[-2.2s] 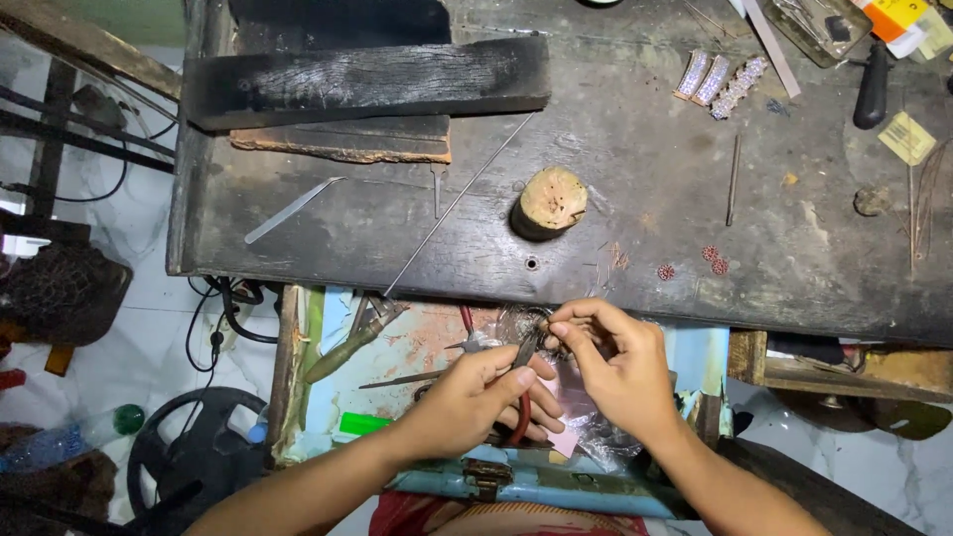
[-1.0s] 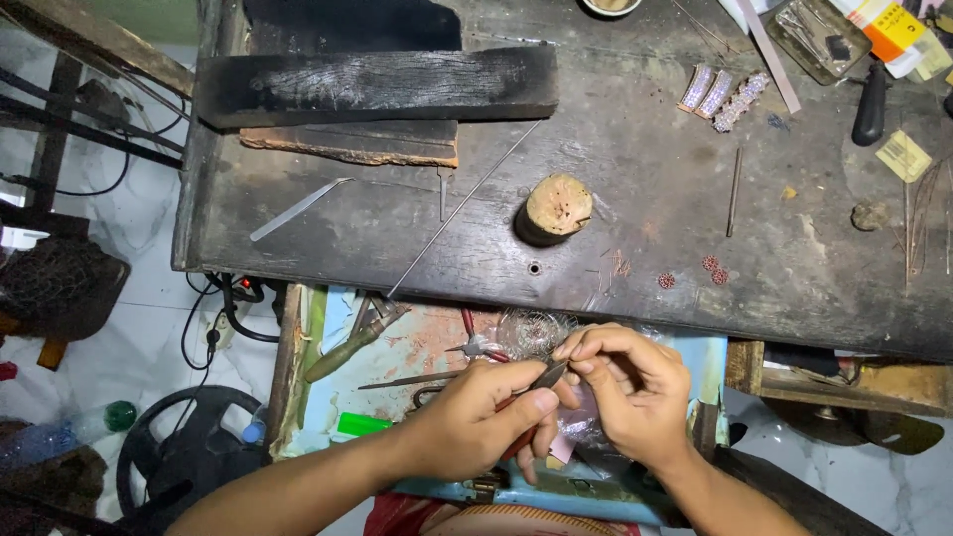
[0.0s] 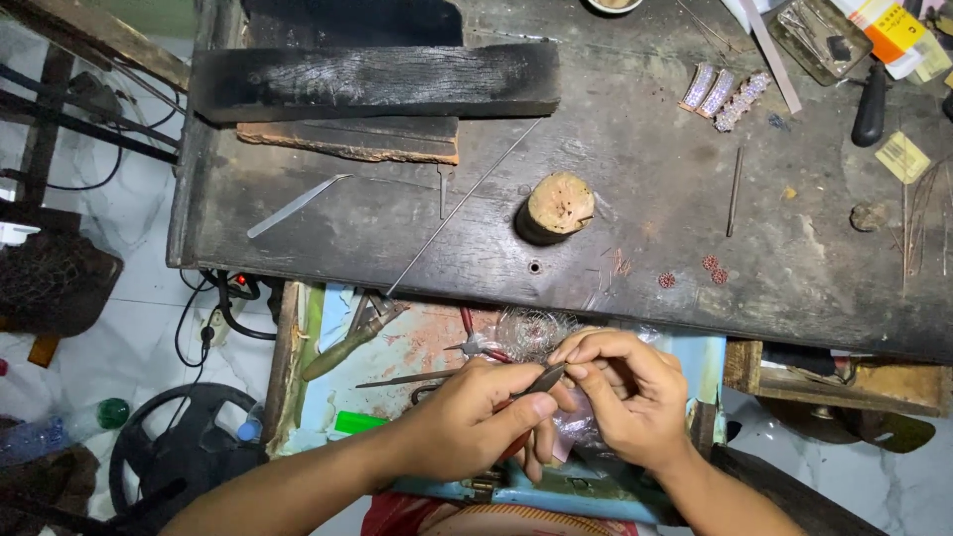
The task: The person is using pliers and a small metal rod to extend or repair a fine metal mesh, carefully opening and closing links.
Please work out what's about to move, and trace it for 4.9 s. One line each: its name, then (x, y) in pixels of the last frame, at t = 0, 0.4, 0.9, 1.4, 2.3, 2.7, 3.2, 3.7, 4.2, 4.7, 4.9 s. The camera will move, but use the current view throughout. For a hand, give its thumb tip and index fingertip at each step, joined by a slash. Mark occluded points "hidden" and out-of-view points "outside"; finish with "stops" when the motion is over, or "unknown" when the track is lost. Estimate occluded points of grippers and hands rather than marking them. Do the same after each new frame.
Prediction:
red-handled pliers: (532, 392) (531, 386) (531, 384) (532, 373) (495, 244) (505, 248) (527, 257) (537, 255) (538, 257) (539, 380) (533, 384)
left hand: (552, 402)/(571, 419) (552, 397)/(565, 415) (551, 393)/(552, 423) (548, 383)/(551, 412) (515, 253)/(490, 279) (522, 254)/(510, 282) (549, 252)/(554, 278) (554, 248)/(569, 274) (562, 257)/(571, 295) (561, 391)/(553, 424) (556, 398)/(550, 422)
right hand: (576, 361)/(573, 363) (573, 357)/(572, 356) (573, 354)/(569, 356) (568, 352)/(568, 350) (569, 318)/(575, 315) (567, 326)/(576, 322) (604, 328)/(594, 324) (637, 332)/(616, 321) (619, 318)/(620, 306) (556, 367)/(556, 345) (551, 358)/(544, 353)

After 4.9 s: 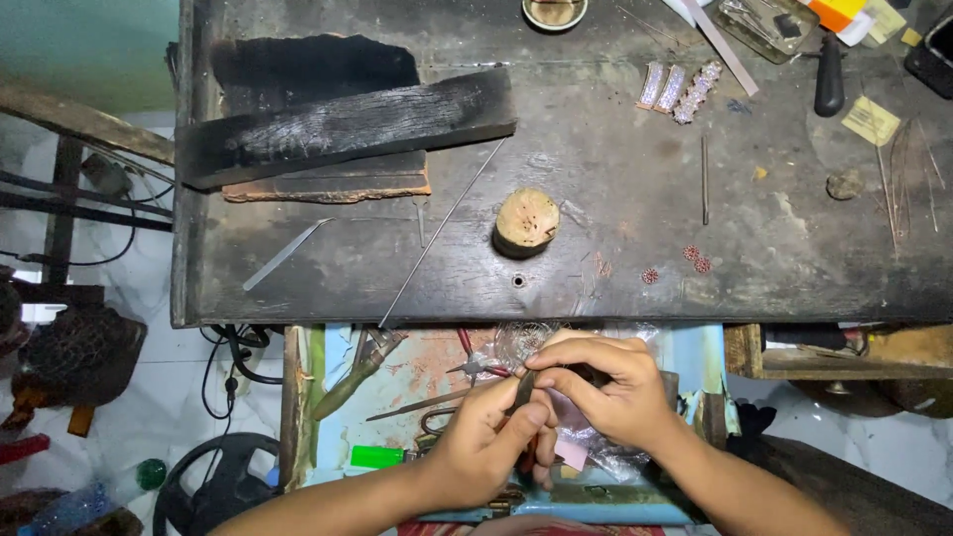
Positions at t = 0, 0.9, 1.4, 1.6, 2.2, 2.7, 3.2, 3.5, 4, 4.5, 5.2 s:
red-handled pliers: (523, 396) (446, 365) (453, 365) (454, 365) (455, 362) (462, 370) (465, 377) (474, 379) (453, 371) (453, 360) (454, 357)
small thin wire link: hidden hidden hidden hidden (577, 309) (577, 309) (572, 319) (571, 310) (511, 355) (509, 353) (498, 357)
left hand: (544, 407)/(546, 431) (444, 349)/(473, 351) (455, 344)/(479, 349) (455, 344)/(480, 348) (462, 346)/(484, 345) (472, 351)/(488, 351) (482, 359)/(499, 358) (497, 366)/(503, 366) (491, 363)/(499, 355) (493, 356)/(503, 360) (489, 353)/(492, 359)
right hand: (539, 369)/(531, 364) (574, 315)/(582, 283) (578, 321)/(579, 278) (578, 322)/(578, 284) (582, 325)/(578, 296) (582, 323)/(583, 296) (578, 330)/(573, 307) (582, 330)/(570, 319) (526, 352)/(535, 339) (518, 354)/(528, 357) (509, 361)/(506, 358)

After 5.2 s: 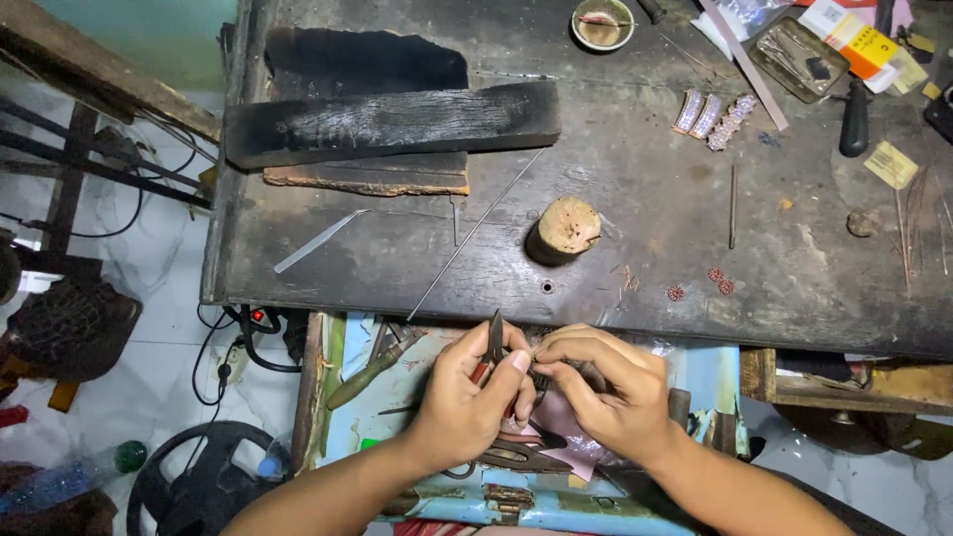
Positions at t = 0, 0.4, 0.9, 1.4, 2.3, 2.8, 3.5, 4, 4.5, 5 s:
red-handled pliers: (488, 354) (494, 357) (493, 362) (497, 366) (532, 393) (505, 376) (513, 382) (532, 391) (516, 368) (524, 382)
small thin wire link: (533, 357) (531, 357) (534, 361) (537, 362) (552, 367) (542, 368) (542, 376) (545, 374) (559, 363) (551, 381)
left hand: (525, 353)/(526, 360) (521, 355)/(524, 364) (522, 353)/(528, 368) (525, 360)/(532, 370) (553, 399)/(548, 316) (527, 367)/(530, 368) (542, 392)/(540, 329) (552, 414)/(536, 323) (521, 374)/(537, 322) (499, 382)/(533, 362)
right hand: (545, 362)/(543, 359) (539, 362)/(538, 356) (540, 362)/(536, 365) (543, 362)/(544, 369) (555, 363)/(557, 367) (548, 370)/(553, 379) (553, 366)/(557, 376) (555, 369)/(555, 375) (569, 366)/(573, 371) (561, 380)/(565, 387)

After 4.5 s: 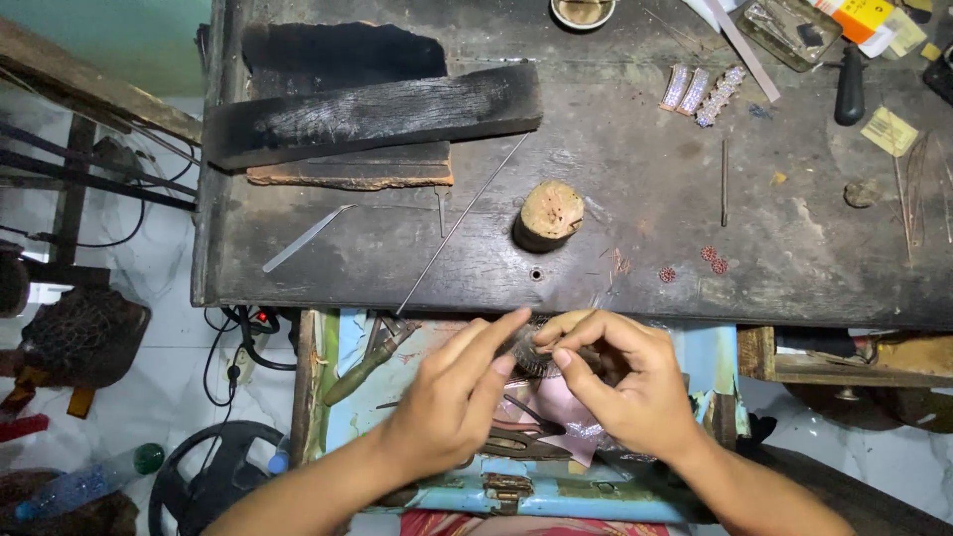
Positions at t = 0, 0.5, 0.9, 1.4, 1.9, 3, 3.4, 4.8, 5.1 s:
red-handled pliers: (503, 357) (514, 370) (514, 368) (514, 365) (515, 375) (525, 383) (524, 380) (531, 364) (524, 330)
small thin wire link: (548, 350) (540, 368) (538, 366) (537, 364) (544, 370) (567, 378) (565, 375) (563, 349) (554, 315)
left hand: (508, 363)/(523, 310) (489, 371)/(522, 351) (480, 374)/(519, 343) (471, 367)/(518, 339) (512, 385)/(524, 388) (535, 392)/(529, 427) (533, 386)/(547, 413) (540, 368)/(545, 397) (531, 338)/(537, 362)
right hand: (558, 353)/(562, 358) (551, 367)/(556, 374) (546, 366)/(551, 371) (545, 363)/(550, 368) (553, 373)/(552, 369) (577, 381)/(574, 374) (576, 378)/(573, 370) (572, 348)/(573, 342) (556, 321)/(565, 311)

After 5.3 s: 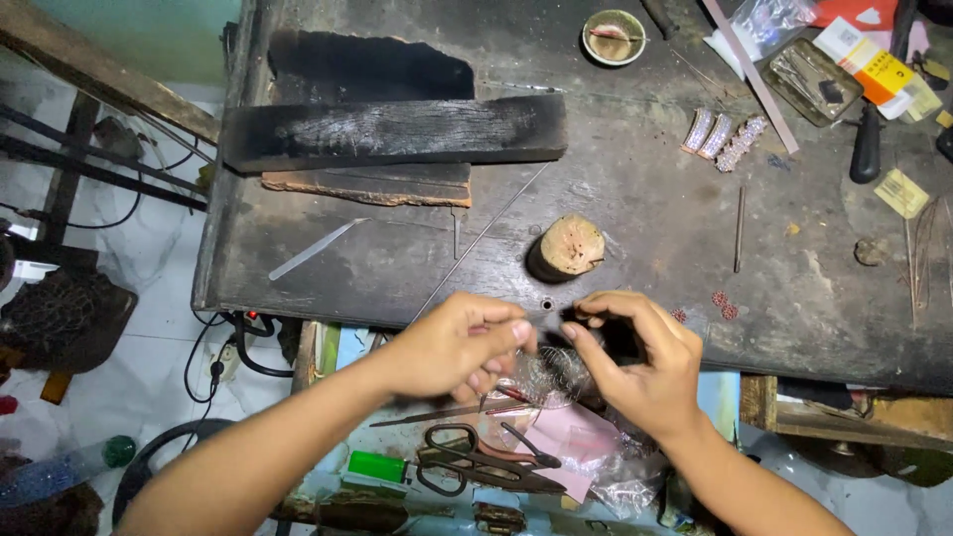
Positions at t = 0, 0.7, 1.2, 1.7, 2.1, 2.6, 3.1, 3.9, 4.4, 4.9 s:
red-handled pliers: (514, 323) (520, 346) (520, 350) (522, 333) (520, 338) (511, 299) (521, 281) (532, 287) stops
small thin wire link: (564, 351) (556, 337) (559, 338) (556, 323) (557, 325) hidden hidden hidden hidden (541, 276)
left hand: (517, 325)/(535, 345) (531, 355)/(541, 381) (529, 357)/(553, 370) (525, 338)/(541, 360) (529, 345)/(542, 367) (516, 303)/(527, 328) (513, 286)/(521, 309) (530, 294)/(549, 315) (537, 295)/(563, 314) (532, 296)/(554, 316)
right hand: (572, 319)/(588, 310) (561, 334)/(562, 340) (567, 338)/(566, 343) (565, 321)/(564, 324) (563, 322)/(564, 328) (564, 293)/(571, 288) (555, 276)/(595, 223) (558, 277)/(594, 223) (576, 280)/(591, 221) (583, 278)/(596, 219)

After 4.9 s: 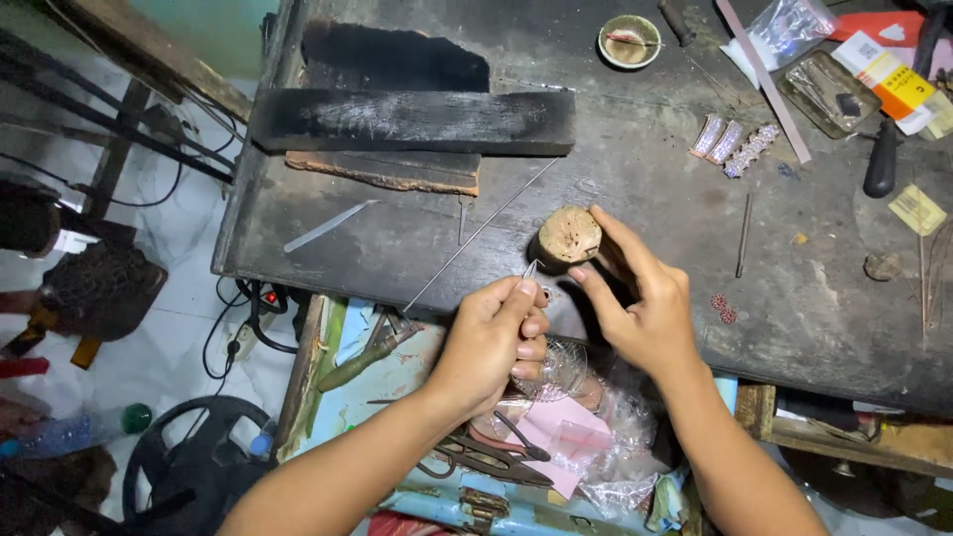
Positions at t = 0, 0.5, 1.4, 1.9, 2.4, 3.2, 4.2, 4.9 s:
red-handled pliers: (529, 277) (530, 269) (544, 274) (544, 279) (540, 371) (523, 390) (471, 328) (478, 333)
small thin wire link: (538, 264) hidden hidden hidden (549, 349) (538, 353) hidden hidden
left hand: (527, 283)/(547, 303) (532, 275)/(549, 296) (559, 273)/(586, 297) (555, 281)/(576, 314) (554, 385)/(542, 424) (539, 391)/(530, 420) (474, 296)/(498, 313) (476, 304)/(508, 317)
right hand: (578, 268)/(593, 209) (582, 267)/(591, 217) (604, 274)/(597, 219) (598, 279)/(604, 214) (555, 359)/(556, 338) (547, 355)/(543, 349) (561, 376)/(551, 363) (564, 382)/(557, 370)

